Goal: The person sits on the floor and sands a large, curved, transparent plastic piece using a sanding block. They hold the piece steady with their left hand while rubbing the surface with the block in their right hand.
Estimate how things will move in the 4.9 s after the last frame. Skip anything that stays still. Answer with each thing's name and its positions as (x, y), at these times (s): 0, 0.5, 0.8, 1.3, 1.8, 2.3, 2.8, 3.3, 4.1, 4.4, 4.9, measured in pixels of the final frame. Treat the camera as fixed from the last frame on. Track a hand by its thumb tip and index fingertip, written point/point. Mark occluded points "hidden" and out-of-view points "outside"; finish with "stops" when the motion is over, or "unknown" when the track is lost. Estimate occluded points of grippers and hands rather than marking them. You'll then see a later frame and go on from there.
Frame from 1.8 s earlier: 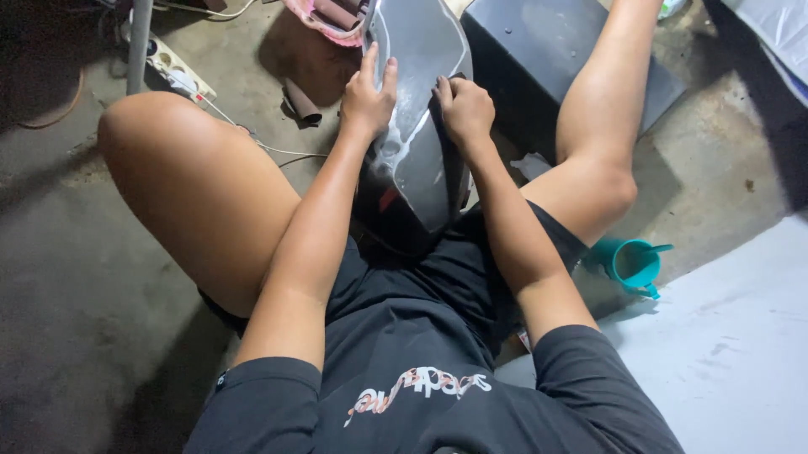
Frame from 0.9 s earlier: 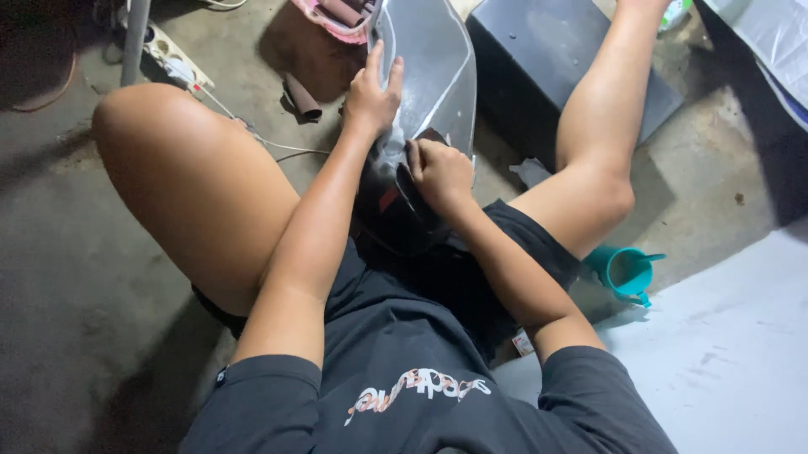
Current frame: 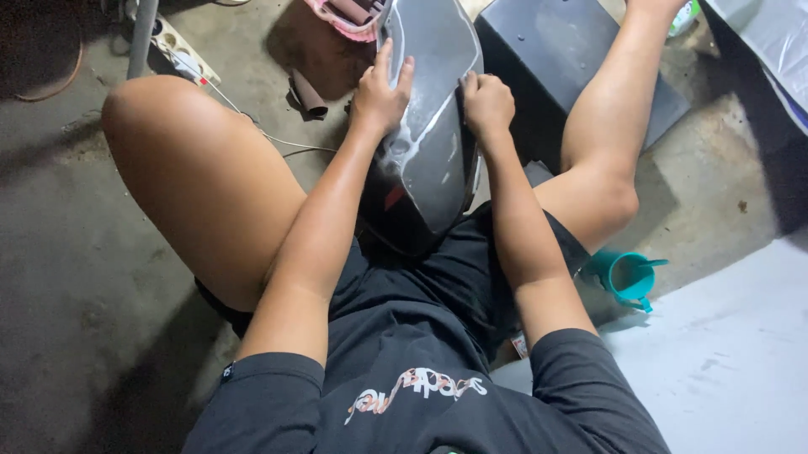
brown sandpaper block: (466, 95) (443, 104) (426, 137) (437, 128) (433, 123) (436, 101) (446, 90) (445, 92) (426, 110) (418, 124) (416, 127)
left hand: (409, 65)/(389, 40) (407, 67)/(388, 42) (404, 73)/(386, 45) (411, 83)/(394, 53) (406, 79)/(395, 53) (403, 69)/(393, 51) (399, 63)/(391, 53) (398, 59)/(390, 51) (397, 57)/(389, 50) (397, 59)/(390, 50) (396, 65)/(386, 50)
right hand: (471, 74)/(472, 92) (438, 97)/(444, 110) (417, 134)/(425, 152) (432, 125)/(434, 140) (432, 118)/(435, 134) (434, 93)/(438, 110) (445, 80)/(445, 101) (444, 78)/(444, 94) (421, 106)/(428, 122) (413, 124)/(421, 140) (409, 130)/(422, 146)

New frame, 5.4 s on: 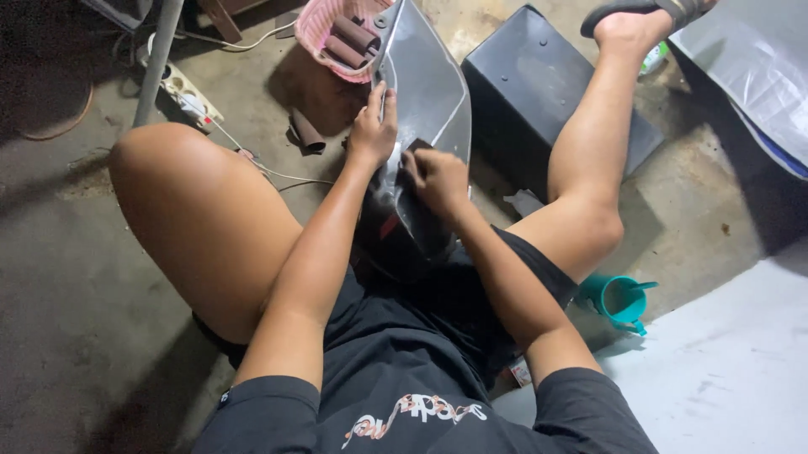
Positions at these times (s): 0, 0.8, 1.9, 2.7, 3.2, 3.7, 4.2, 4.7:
curved gray plastic panel: (412, 134) (416, 135) (415, 132) (418, 140) (415, 142) (422, 142) stops
brown sandpaper block: (413, 156) (445, 119) (422, 149) (463, 115) (455, 122) (467, 122) stops
right hand: (407, 157)/(420, 177) (443, 109)/(448, 122) (416, 146)/(435, 164) (462, 100)/(464, 125) (453, 109)/(458, 132) (468, 110)/(466, 129) (470, 103)/(470, 126) (463, 108)/(465, 132)

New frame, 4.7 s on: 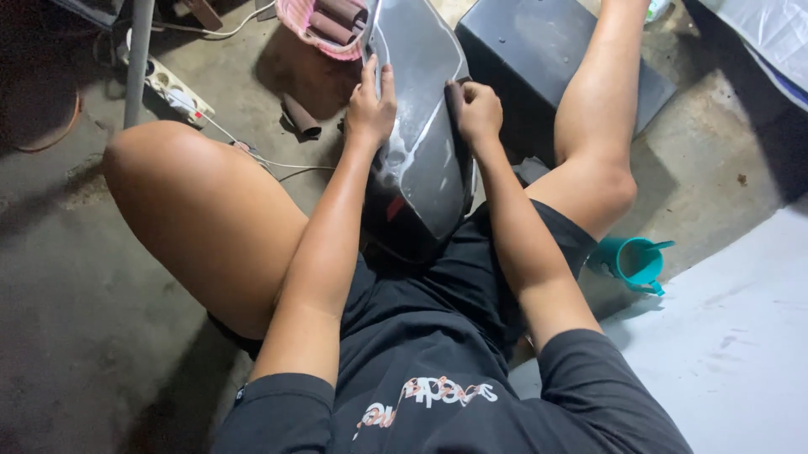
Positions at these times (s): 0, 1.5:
brown sandpaper block: (454, 97) (428, 136)
left hand: (388, 73)/(373, 56) (386, 60)/(373, 39)
right hand: (452, 83)/(456, 109) (420, 131)/(440, 153)

